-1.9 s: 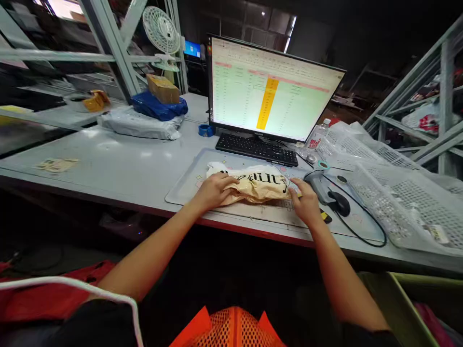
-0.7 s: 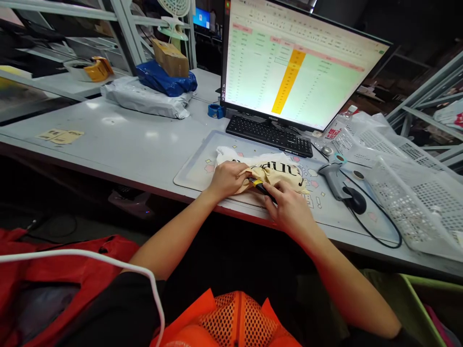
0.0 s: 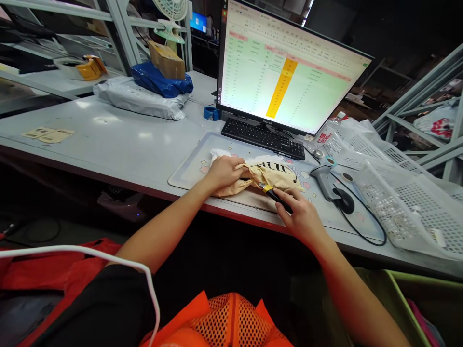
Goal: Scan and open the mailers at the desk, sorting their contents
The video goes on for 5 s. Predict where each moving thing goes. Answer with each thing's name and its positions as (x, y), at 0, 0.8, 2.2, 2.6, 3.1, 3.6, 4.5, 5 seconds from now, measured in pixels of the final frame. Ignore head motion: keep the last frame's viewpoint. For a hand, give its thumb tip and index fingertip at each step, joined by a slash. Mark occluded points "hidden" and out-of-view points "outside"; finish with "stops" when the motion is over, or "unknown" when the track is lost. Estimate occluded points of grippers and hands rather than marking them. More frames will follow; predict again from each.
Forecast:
cream and white printed mailer: (259, 171) (265, 165) (226, 142) (205, 144) (222, 126) (283, 102) (312, 114) (308, 87)
cream and white printed mailer: (239, 189) (247, 193) (235, 184) (244, 179) (241, 186) (235, 182) (229, 178) (226, 171)
yellow and black utility knife: (276, 198) (284, 191) (317, 205) (317, 205) (307, 197) (311, 171) (285, 151) (267, 138)
left hand: (246, 168)/(243, 172) (242, 158)/(239, 168) (222, 157)/(214, 136) (207, 137)/(200, 141) (213, 128)/(210, 126) (260, 106)/(258, 91) (281, 114)/(271, 106) (259, 113)/(260, 116)
right hand: (277, 202)/(272, 190) (283, 196)/(280, 186) (228, 192)/(232, 171) (250, 194)/(248, 191) (303, 199)/(311, 190) (308, 177)/(301, 159) (279, 154)/(276, 146) (264, 138)/(265, 145)

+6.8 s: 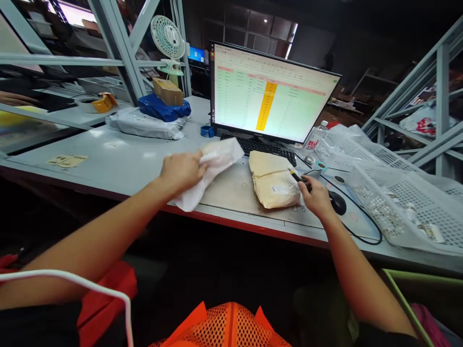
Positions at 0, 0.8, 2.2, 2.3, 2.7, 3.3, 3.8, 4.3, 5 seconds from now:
cream and white printed mailer: (210, 169) (201, 175) (202, 182) (202, 182) (204, 182) (199, 181) (206, 186) (198, 177) (192, 165)
cream and white printed mailer: (275, 179) (275, 179) (275, 179) (275, 179) (275, 179) (275, 179) (275, 179) (275, 179) (185, 192)
yellow and black utility knife: (301, 181) (261, 185) (295, 194) stops
gray barcode scanner: (314, 184) (314, 184) (290, 178) (276, 182) (260, 175) (227, 184) (297, 169) (307, 179) (310, 186)
left hand: (208, 165)/(197, 159) (213, 176)/(203, 166) (228, 247)/(234, 243) (217, 238)/(222, 239) (185, 197)/(182, 200) (201, 210)/(193, 206) (192, 193)/(188, 189) (238, 207)/(238, 194) (171, 190)/(174, 187)
right hand: (300, 183)/(300, 176) (258, 189)/(259, 186) (298, 194)/(298, 192) (288, 199)/(286, 195) (268, 192)/(267, 187) (242, 199)/(241, 196) (297, 178)/(297, 172) (306, 185)/(316, 178) (266, 162)/(274, 154)

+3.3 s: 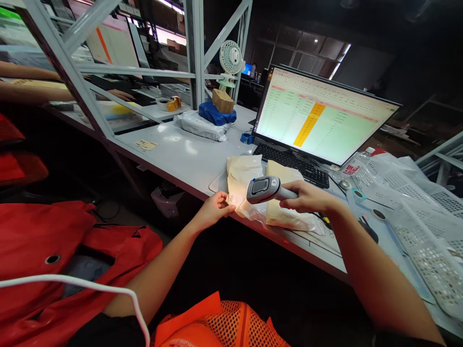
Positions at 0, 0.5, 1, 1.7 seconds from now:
cream and white printed mailer: (242, 181) (247, 186) (239, 177) (236, 166)
cream and white printed mailer: (288, 206) (288, 206) (288, 206) (231, 186)
gray barcode scanner: (269, 190) (333, 191) (342, 204) (343, 212)
left hand: (239, 206)/(230, 201) (233, 190)/(229, 185) (267, 213)/(268, 201) (214, 183)/(216, 181)
right hand: (281, 206)/(278, 203) (333, 199)/(333, 194) (339, 210)/(352, 205) (299, 177)/(308, 170)

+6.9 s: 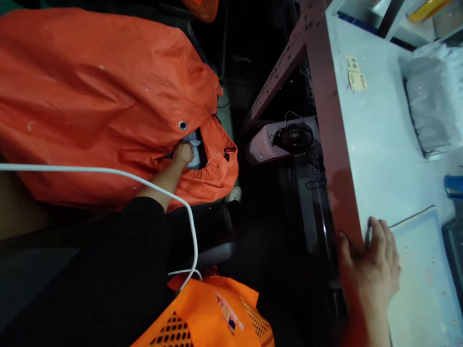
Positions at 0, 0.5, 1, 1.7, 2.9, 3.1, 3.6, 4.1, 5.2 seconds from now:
large gray-blue poly mailer: hidden (198, 188) outside outside (390, 338) (392, 340) (396, 346) (394, 343) (403, 341)

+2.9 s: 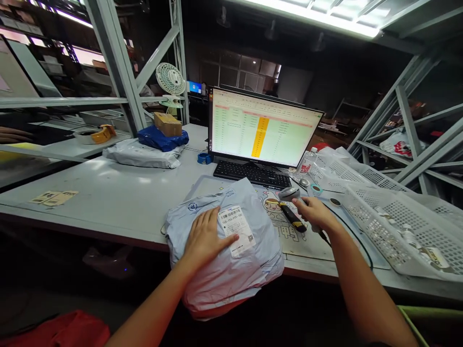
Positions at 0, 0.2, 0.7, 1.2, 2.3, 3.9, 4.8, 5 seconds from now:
gray barcode scanner: (292, 195) (274, 202) (282, 192) (302, 199) (308, 207) stops
large gray-blue poly mailer: (226, 246) (226, 246) (227, 245) (225, 246) (229, 238) (225, 231) (232, 214) (238, 216)
left hand: (234, 232)/(219, 207) (234, 233)/(219, 206) (233, 232)/(220, 207) (231, 231)/(221, 209) (228, 230)/(219, 212) (230, 243)/(225, 222) (233, 205)/(232, 197) (229, 200)/(228, 201)
right hand: (292, 201)/(297, 210) (282, 208)/(283, 219) (279, 201)/(284, 209) (299, 205)/(307, 202) (261, 185)/(270, 177) (231, 208)/(234, 213) (249, 224)/(253, 203) (284, 212)/(287, 205)

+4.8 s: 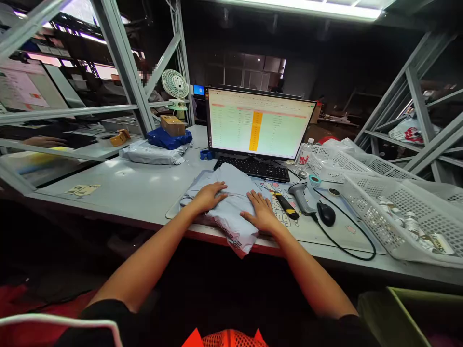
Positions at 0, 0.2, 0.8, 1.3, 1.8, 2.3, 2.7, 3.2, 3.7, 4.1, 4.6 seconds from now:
yellow and black utility knife: (287, 206) (283, 198) (281, 200) (270, 191) (240, 204) (269, 201) (289, 205) (295, 215) stops
large gray-blue poly mailer: (228, 202) (232, 203) (234, 213) (233, 214) (230, 223) (233, 215) (233, 218) (229, 214) (222, 210) (210, 209) (215, 224)
left hand: (227, 194)/(228, 187) (223, 189)/(223, 191) (223, 190)/(222, 192) (222, 191)/(221, 195) (225, 188)/(225, 191) (224, 193)/(225, 195) (232, 198)/(226, 194) (231, 185)/(231, 188) (219, 184)/(218, 186) (193, 167)/(189, 171) (196, 174)/(191, 172)
right hand: (243, 210)/(248, 193) (277, 200)/(281, 194) (279, 206)/(286, 201) (270, 196)/(269, 195) (250, 205)/(243, 200) (277, 203)/(271, 199) (283, 207)/(288, 206) (236, 203)/(230, 192) (217, 207)/(222, 195) (237, 237)/(244, 239) (259, 272)/(260, 277)

